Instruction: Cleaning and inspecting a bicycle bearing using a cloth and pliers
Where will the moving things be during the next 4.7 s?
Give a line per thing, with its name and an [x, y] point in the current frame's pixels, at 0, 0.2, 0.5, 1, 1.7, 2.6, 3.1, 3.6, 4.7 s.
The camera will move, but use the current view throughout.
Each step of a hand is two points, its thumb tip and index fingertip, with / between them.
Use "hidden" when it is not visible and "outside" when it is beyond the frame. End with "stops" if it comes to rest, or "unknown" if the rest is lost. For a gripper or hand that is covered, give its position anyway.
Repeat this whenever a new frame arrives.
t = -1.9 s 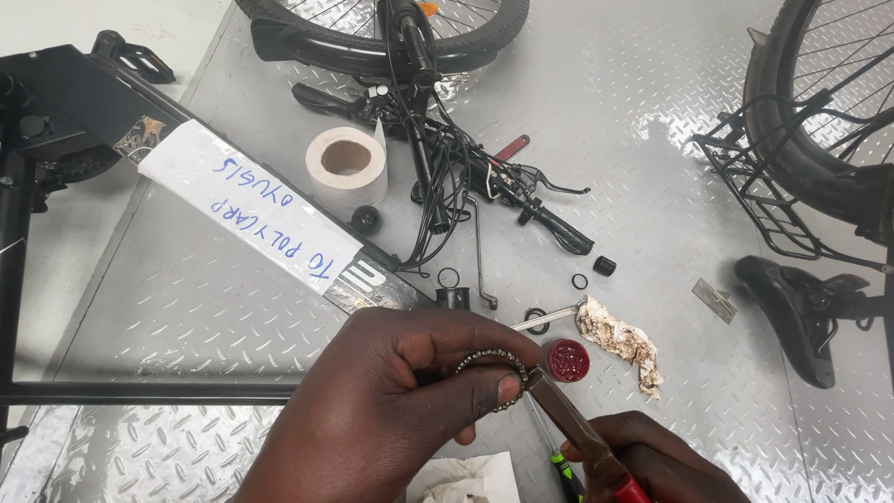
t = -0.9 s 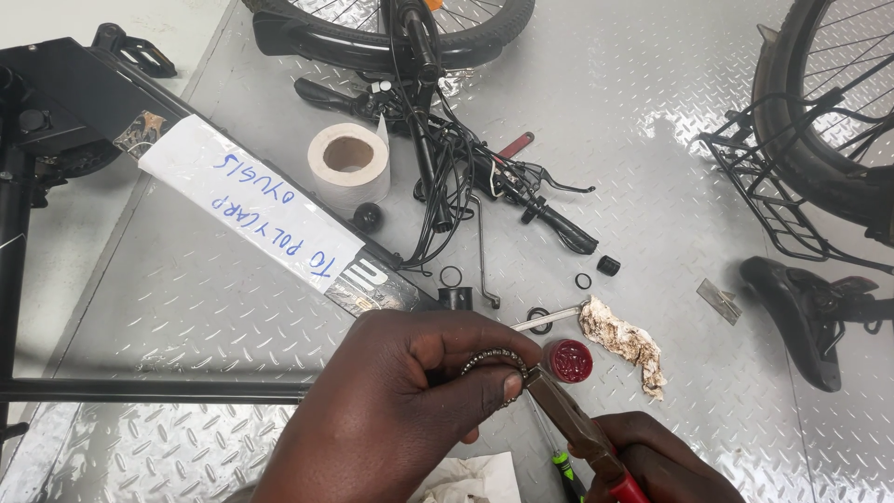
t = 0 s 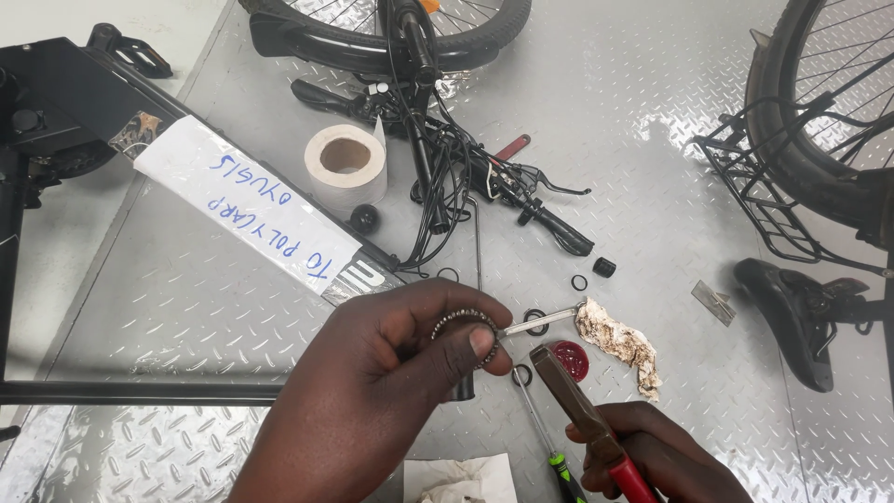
metal ball bearing ring: [464, 340] [465, 319] [482, 312] [500, 325] [501, 328] [504, 327] [502, 333] [507, 339] [506, 331]
left hand: [489, 331]/[516, 327] [492, 318]/[502, 328] [508, 315]/[513, 326] [523, 328]/[534, 339] [522, 336]/[525, 351] [526, 328]/[532, 352] [527, 338]/[531, 351] [533, 342]/[534, 362] [528, 335]/[534, 354]
right hand: [594, 499]/[572, 468] [592, 492]/[569, 448] [594, 486]/[566, 459] [595, 485]/[575, 478] [590, 479]/[563, 458] [596, 485]/[570, 455] [599, 492]/[572, 472] [597, 488]/[572, 457] [605, 484]/[573, 456]

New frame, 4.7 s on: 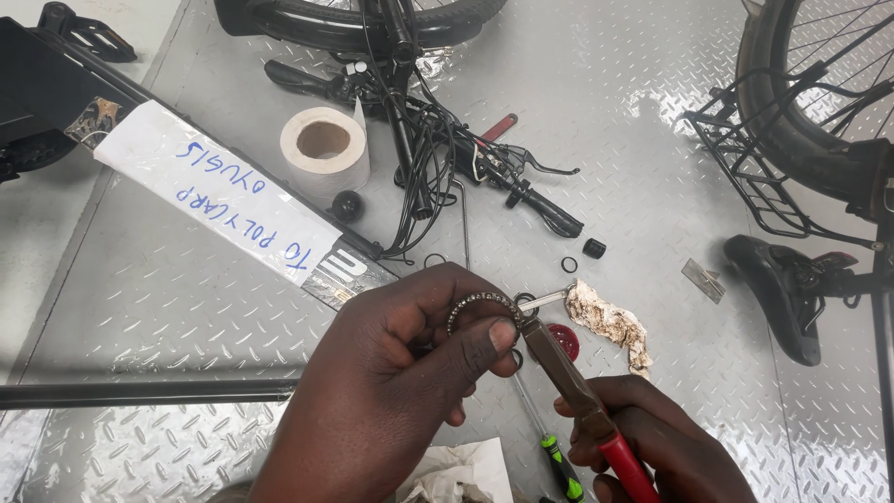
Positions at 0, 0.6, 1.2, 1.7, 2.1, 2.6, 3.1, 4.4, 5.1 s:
metal ball bearing ring: [483, 323] [479, 333] [483, 343] [484, 341] [482, 338] [481, 335] [481, 343] stops
left hand: [505, 326]/[514, 346] [504, 331]/[503, 369] [512, 346]/[498, 384] [510, 345]/[495, 385] [504, 341]/[492, 379] [505, 334]/[491, 376] [507, 344]/[491, 385] [513, 338]/[491, 386] [513, 346]/[471, 388]
right hand: [592, 473]/[559, 445] [587, 484]/[563, 458] [587, 493]/[570, 476] [593, 474]/[569, 470] [596, 465]/[558, 450] [589, 487]/[560, 454] [585, 488]/[563, 464] [591, 483]/[573, 474] [594, 494]/[559, 439]

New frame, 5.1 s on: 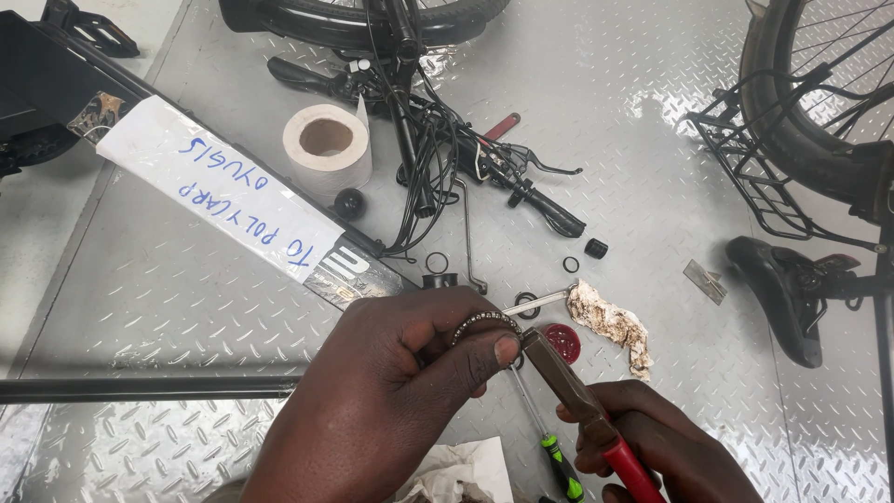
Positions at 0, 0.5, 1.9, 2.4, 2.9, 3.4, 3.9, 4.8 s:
metal ball bearing ring: [487, 340] [489, 341] [455, 290] [465, 292] [476, 295] [481, 300] [492, 304] [486, 306]
red-handled pliers: [595, 422] [598, 423] [588, 404] [579, 398] [578, 397] [578, 397] [587, 401] [586, 402]
left hand: [515, 339]/[472, 380] [518, 342]/[463, 382] [477, 297]/[495, 277] [486, 300]/[493, 311] [497, 303]/[504, 313] [501, 308]/[506, 316] [511, 315]/[517, 320] [512, 307]/[511, 333]
right hand: [594, 489]/[559, 435] [598, 463]/[573, 459] [568, 418]/[532, 392] [580, 445]/[548, 418] [578, 460]/[558, 433] [586, 466]/[548, 416] [596, 457]/[563, 444] [590, 459]/[567, 451]

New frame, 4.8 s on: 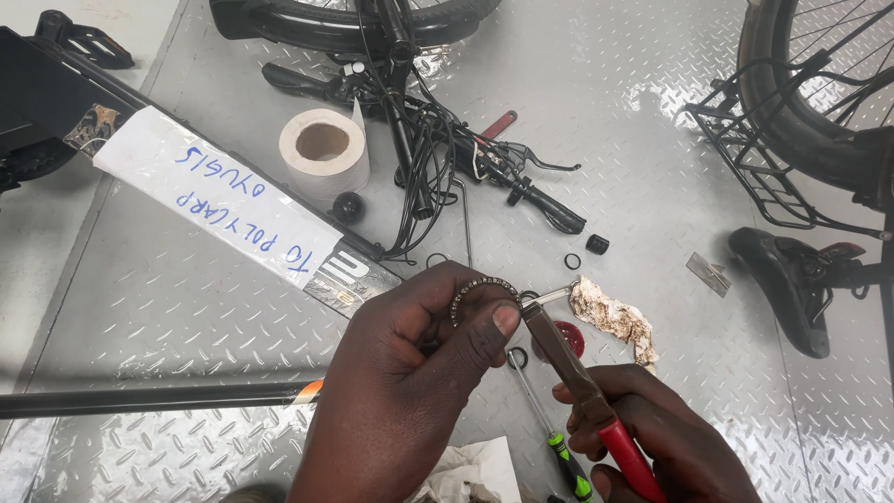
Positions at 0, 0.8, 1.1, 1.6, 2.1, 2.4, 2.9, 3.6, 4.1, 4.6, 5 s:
left hand: [512, 310]/[512, 335] [511, 319]/[509, 320] [510, 322]/[511, 327] [512, 323]/[515, 326] [517, 324]/[519, 319] [518, 323]/[520, 321] [522, 328]/[525, 321] [518, 320]/[523, 321] [520, 323]/[525, 333] stops
right hand: [597, 459]/[573, 451] [593, 461]/[566, 437] [585, 463]/[567, 442] [586, 469]/[566, 443] [593, 480]/[574, 470] [592, 482]/[573, 471] [597, 473]/[577, 472] [601, 468]/[581, 450] [598, 472]/[580, 456] [600, 476]/[571, 441] [609, 464]/[578, 451]

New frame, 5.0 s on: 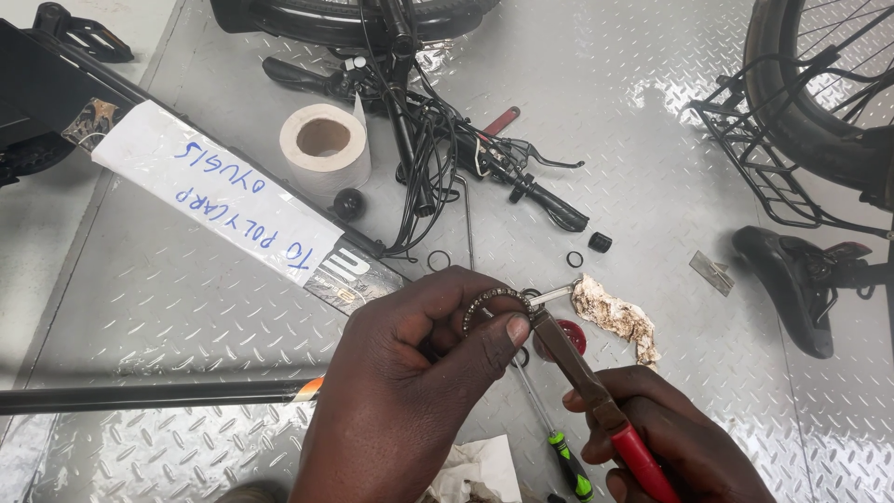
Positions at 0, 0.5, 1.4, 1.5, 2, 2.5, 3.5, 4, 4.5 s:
left hand: [520, 325]/[524, 332] [523, 326]/[529, 332] [517, 324]/[523, 343] [518, 326]/[523, 342] [515, 330]/[509, 344] [515, 329]/[502, 355] [508, 320]/[512, 309] [510, 321]/[515, 317] [512, 325]/[520, 316]
right hand: [611, 464]/[580, 451] [607, 465]/[583, 458] [606, 470]/[583, 458] [605, 470]/[584, 459] [610, 471]/[580, 458] [610, 472]/[581, 463] [593, 466]/[573, 452] [590, 467]/[574, 455] [602, 467]/[575, 460]

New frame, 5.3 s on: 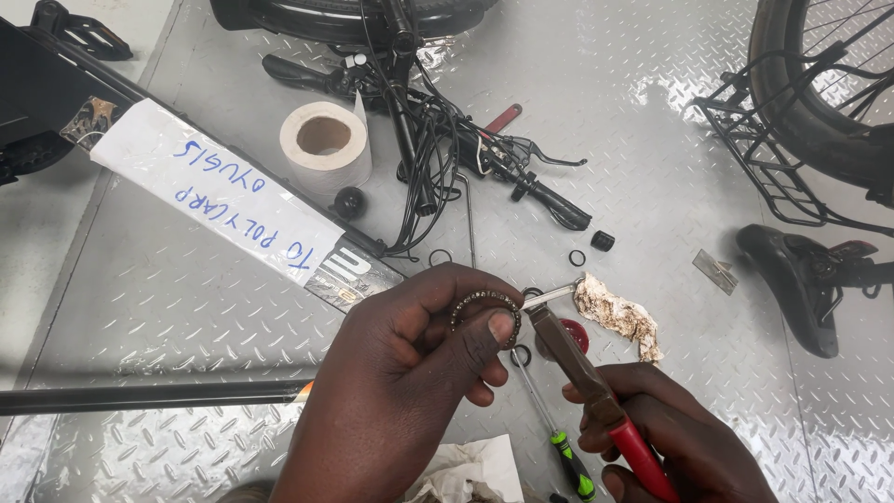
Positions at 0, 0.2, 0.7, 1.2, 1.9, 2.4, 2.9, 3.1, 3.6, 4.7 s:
metal ball bearing ring: [486, 323] [487, 323] [490, 324] [491, 325] [496, 327] [492, 329] [490, 332] [490, 336] [492, 337] [487, 350]
left hand: [509, 319]/[519, 321] [511, 322]/[519, 328] [511, 327]/[515, 325] [513, 328]/[520, 330] [515, 332]/[520, 336] [516, 327]/[516, 326] [511, 332]/[515, 328] [509, 333]/[516, 338] [510, 338]/[515, 342] [509, 349]/[513, 364]
right hand: [607, 464]/[574, 454] [600, 469]/[569, 445] [600, 467]/[570, 446] [601, 466]/[570, 449] [609, 466]/[579, 443] [606, 462]/[573, 439] [624, 473]/[570, 442] [617, 470]/[578, 456] [614, 456]/[585, 454] [617, 468]/[585, 458]

